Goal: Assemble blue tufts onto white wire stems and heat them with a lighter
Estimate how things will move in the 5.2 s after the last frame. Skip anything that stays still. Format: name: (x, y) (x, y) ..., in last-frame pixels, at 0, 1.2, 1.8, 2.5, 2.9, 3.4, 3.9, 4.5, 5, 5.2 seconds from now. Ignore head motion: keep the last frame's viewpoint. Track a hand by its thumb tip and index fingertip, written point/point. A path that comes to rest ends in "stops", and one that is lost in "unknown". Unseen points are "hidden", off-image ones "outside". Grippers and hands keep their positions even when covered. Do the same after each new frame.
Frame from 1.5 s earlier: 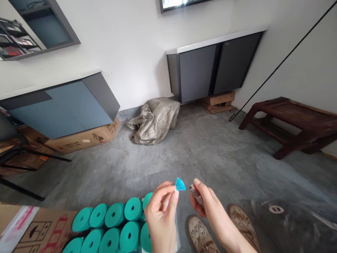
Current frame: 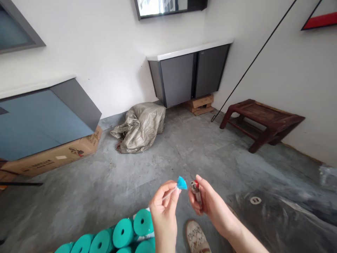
blue tuft on white wire stem: (182, 183) (178, 183) (178, 179) (165, 183) (169, 184) (186, 189) (187, 193) (188, 189) stops
clear lighter with red button: (196, 191) (209, 178) (234, 145) (207, 152) (218, 175) (208, 195) (202, 200) stops
left hand: (177, 188)/(174, 186) (174, 190)/(170, 186) (173, 186)/(170, 182) (160, 190)/(158, 185) (164, 190)/(163, 186) (181, 193)/(179, 191) (183, 197)/(181, 197) (184, 195)/(181, 194) stops
right hand: (194, 176)/(194, 202) (207, 179)/(218, 191) (223, 138)/(226, 159) (208, 160)/(212, 170) (217, 176)/(211, 181) (211, 174)/(201, 198) (199, 184)/(200, 207) (199, 182)/(202, 207) (198, 183)/(204, 208) (198, 183)/(203, 204)

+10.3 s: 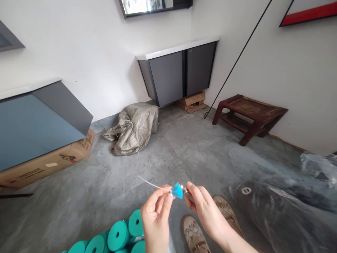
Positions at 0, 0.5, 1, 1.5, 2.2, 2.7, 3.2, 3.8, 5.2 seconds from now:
clear lighter with red button: (189, 195) (188, 197) (190, 194) (194, 190) (190, 196) stops
right hand: (188, 182)/(191, 204) (187, 184)/(191, 205) (189, 181)/(192, 202) (192, 177)/(188, 196) (186, 181)/(189, 202) stops

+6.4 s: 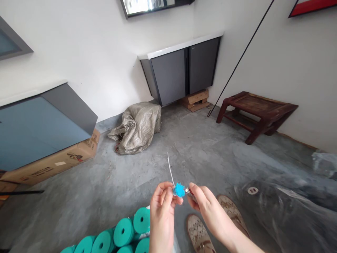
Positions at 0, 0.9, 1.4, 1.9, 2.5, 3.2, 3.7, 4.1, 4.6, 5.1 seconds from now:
clear lighter with red button: (191, 195) (195, 187) (194, 192) (195, 192) (194, 192) (197, 187) stops
right hand: (188, 183)/(195, 205) (194, 177)/(187, 189) (191, 178)/(193, 198) (193, 180)/(199, 201) (193, 181)/(196, 201) (183, 186)/(190, 200) (185, 186)/(193, 201) (184, 188)/(190, 200) (184, 189)/(185, 198) (186, 186)/(193, 202)

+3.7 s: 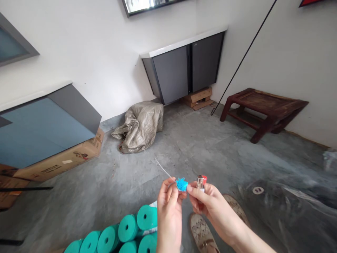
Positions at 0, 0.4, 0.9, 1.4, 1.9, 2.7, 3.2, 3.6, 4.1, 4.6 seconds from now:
left hand: (178, 187)/(174, 182) (177, 185)/(175, 182) (178, 185)/(175, 181) (176, 186)/(172, 181) (178, 187)/(178, 192) (177, 187)/(176, 183) (184, 190)/(181, 180) (186, 190)/(177, 180) (181, 188)/(175, 194) (182, 189)/(173, 190)
right hand: (187, 185)/(195, 199) (186, 186)/(193, 198) (186, 187)/(187, 196) (189, 185)/(196, 200) (188, 184)/(197, 197) (188, 184)/(193, 198) (189, 184)/(193, 196) (189, 184)/(197, 200) (186, 189)/(190, 199) (189, 184)/(195, 197)

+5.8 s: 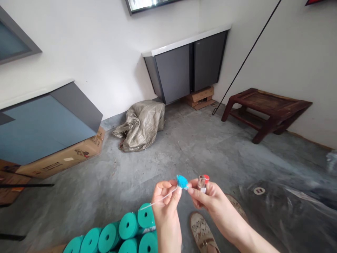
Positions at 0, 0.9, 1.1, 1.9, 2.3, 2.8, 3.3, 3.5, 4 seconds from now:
clear lighter with red button: (203, 185) (198, 191) stops
left hand: (180, 187)/(170, 188) (181, 190)/(172, 192) (181, 190)/(173, 191) (182, 192)/(175, 192) (181, 192)/(174, 193) (183, 192)/(176, 194) (183, 193)/(176, 193) stops
right hand: (187, 187)/(188, 194) (194, 176)/(202, 202) (194, 178)/(201, 202) (193, 178)/(201, 203) (193, 179)/(200, 201) (194, 177)/(203, 198) (195, 177)/(204, 199) (195, 176)/(205, 198) (193, 178)/(201, 198)

